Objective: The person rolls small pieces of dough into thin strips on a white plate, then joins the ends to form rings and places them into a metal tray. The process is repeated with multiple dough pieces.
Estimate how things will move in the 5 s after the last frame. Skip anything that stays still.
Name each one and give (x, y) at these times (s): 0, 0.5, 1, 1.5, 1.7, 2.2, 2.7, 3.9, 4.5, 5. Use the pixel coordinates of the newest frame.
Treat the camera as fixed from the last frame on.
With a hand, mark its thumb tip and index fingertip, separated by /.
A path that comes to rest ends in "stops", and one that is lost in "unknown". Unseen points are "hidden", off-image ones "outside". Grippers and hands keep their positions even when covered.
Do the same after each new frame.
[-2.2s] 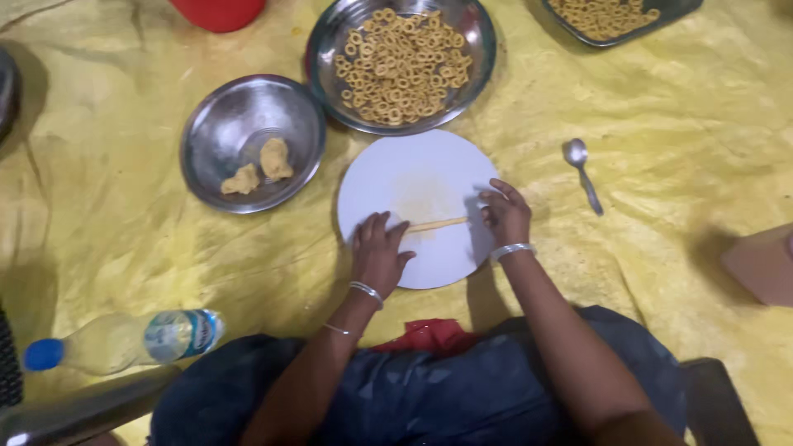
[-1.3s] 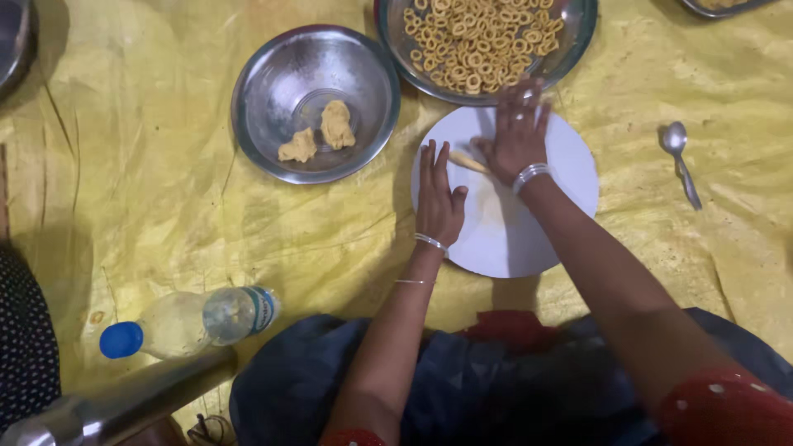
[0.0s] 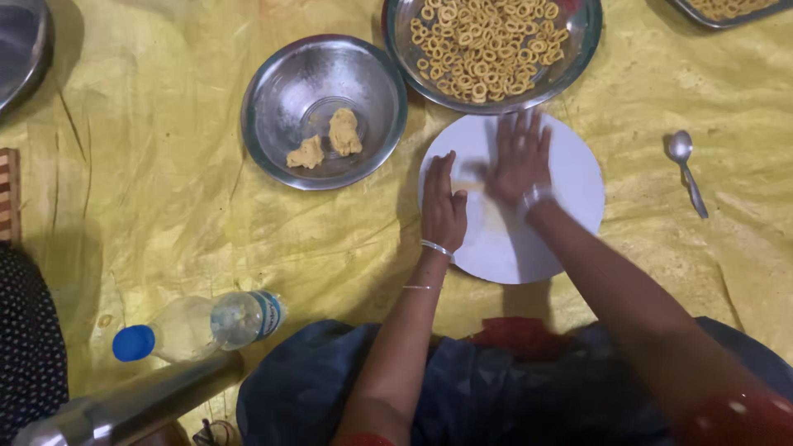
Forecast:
thick dough strip: (481, 188) (495, 209) (492, 176) (489, 199) (494, 176) (486, 225) (483, 183) (482, 165) (481, 193) (482, 187)
left hand: (463, 187)/(450, 155) (470, 190)/(453, 156) (465, 191)/(447, 154) (464, 186)/(451, 155) (457, 189)/(445, 154) (458, 189)/(447, 157) (464, 188)/(465, 175) (453, 182)/(436, 156) (465, 181)/(463, 173) (460, 184)/(457, 175)
right hand: (474, 162)/(507, 112) (514, 188)/(550, 143) (486, 157)/(511, 104) (474, 197)/(503, 152) (500, 130)/(527, 96) (470, 249)/(497, 193) (489, 161)/(519, 118) (475, 174)/(498, 125) (479, 199)/(499, 150) (484, 220)/(506, 170)

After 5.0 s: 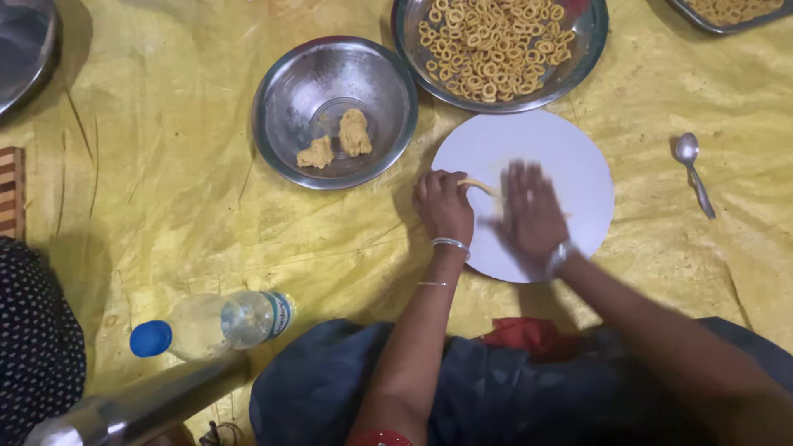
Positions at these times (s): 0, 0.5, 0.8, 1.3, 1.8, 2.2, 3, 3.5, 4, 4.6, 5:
thick dough strip: (488, 190) (435, 191) (439, 180) (447, 176) (482, 173) (461, 176) stops
thin dough strip: hidden (515, 183) (532, 231) (545, 188) (534, 223) (537, 197) (536, 201) (545, 188) (536, 212) (541, 182) (541, 212)
left hand: (467, 187)/(464, 178) (476, 196)/(485, 178) (480, 203)/(489, 177) (472, 198)/(477, 167) (462, 202)/(470, 160) (465, 200)/(467, 168) stops
right hand: (491, 223)/(513, 173) (515, 154)/(543, 110) (496, 255)/(509, 200) (517, 179)/(538, 126) (483, 242)/(508, 188) (495, 182)/(517, 134) (506, 218)/(526, 167) (520, 177)/(545, 125) (569, 203)/(580, 174) (535, 214)/(563, 166) (500, 265)/(524, 212)

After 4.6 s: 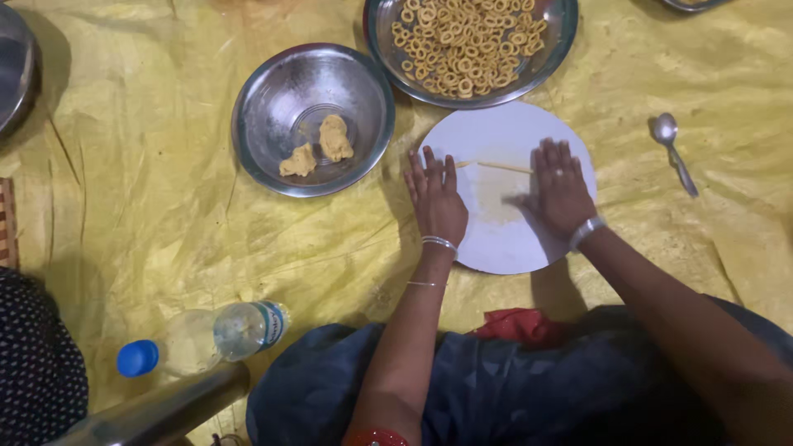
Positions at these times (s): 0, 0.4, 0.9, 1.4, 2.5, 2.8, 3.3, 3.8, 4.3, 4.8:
thin dough strip: (520, 168) (520, 198) (521, 199) (521, 175) (517, 197) (513, 183) stops
left hand: (444, 190)/(447, 158) (446, 190)/(446, 157) (446, 188)/(445, 155) (444, 187)/(444, 155) (447, 175)/(433, 149) stops
right hand: (516, 200)/(541, 151) (484, 253)/(505, 199) (482, 248)/(503, 200) (478, 202)/(504, 155) (501, 252)/(531, 193) (494, 231)/(537, 179) (495, 224)/(534, 173) (495, 214)/(523, 162) (488, 219)/(518, 168) (493, 219)/(530, 165)

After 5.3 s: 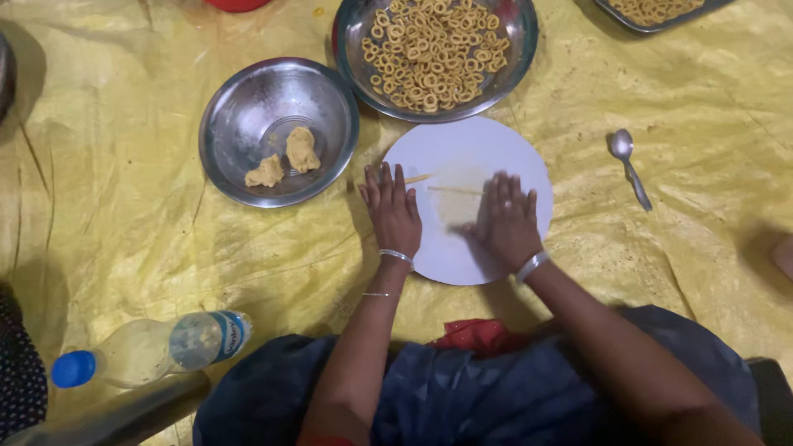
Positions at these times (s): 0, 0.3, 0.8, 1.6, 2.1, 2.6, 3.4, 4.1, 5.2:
thin dough strip: (480, 193) (481, 202) (485, 198) (481, 201) (485, 202) (480, 208) (460, 191) (459, 196) (453, 202)
small dough ring: hidden hidden hidden hidden hidden hidden hidden (470, 210) (468, 226)
left hand: (411, 189)/(397, 163) (411, 190)/(398, 166) (411, 190)/(397, 164) (411, 191)/(398, 167) (412, 191)/(397, 167) (415, 189)/(400, 163) (451, 192)/(440, 175) (460, 203)/(460, 193) (469, 216)/(467, 214)
right hand: (457, 228)/(495, 178) (466, 265)/(509, 214) (470, 251)/(506, 204) (460, 251)/(482, 194) (452, 236)/(475, 191) (517, 220)/(524, 204) (500, 206)/(498, 200) (486, 208)/(482, 203) (478, 217)/(484, 214)

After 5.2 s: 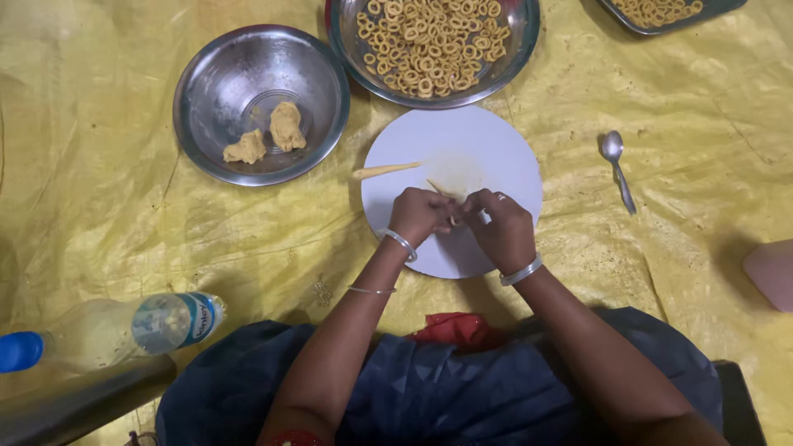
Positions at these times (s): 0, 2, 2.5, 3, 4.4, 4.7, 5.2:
thin dough strip: (440, 192) (455, 204) (465, 203) (450, 192) (461, 209) (459, 208) (475, 188)
small dough ring: hidden hidden hidden (459, 198) (455, 223) (451, 222) hidden
left hand: (454, 207)/(453, 205) (443, 89)/(437, 75) (452, 218)/(449, 217) (446, 196)/(445, 190) (451, 213)/(451, 216) (447, 214)/(445, 218) (436, 153)/(423, 163)
right hand: (465, 210)/(471, 206) (473, 205)/(475, 199) (477, 204)/(475, 195) (478, 195)/(472, 191) (461, 215)/(448, 201) (470, 205)/(463, 199) (477, 189)/(473, 188)

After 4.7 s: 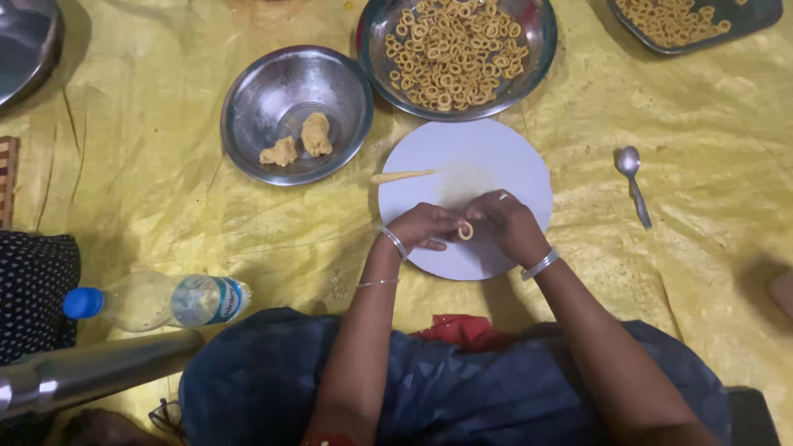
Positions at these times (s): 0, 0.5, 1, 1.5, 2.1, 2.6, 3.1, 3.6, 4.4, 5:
thick dough strip: (404, 175) (404, 175) (404, 175) (404, 175) (416, 172) (470, 225) (443, 236) (438, 242) (426, 203) (432, 193)
thin dough strip: (472, 217) (491, 198) (494, 200) (493, 198) hidden hidden hidden hidden hidden hidden
left hand: (460, 222)/(460, 226) (456, 165)/(444, 175) (448, 69)/(448, 66) (441, 206)/(448, 197) (419, 175)/(418, 171) (457, 227)/(459, 223) (416, 238)/(407, 205) (395, 211)/(401, 177) (404, 223)/(387, 172) (400, 242)/(386, 172)
right hand: (482, 214)/(476, 208) (492, 199)/(490, 199) (495, 199)/(490, 198) (488, 210)/(488, 195) (483, 215)/(484, 209) (513, 191)/(513, 174) (444, 279)/(480, 227) (439, 270)/(470, 223) (418, 226)/(440, 176) (418, 210)/(448, 162)

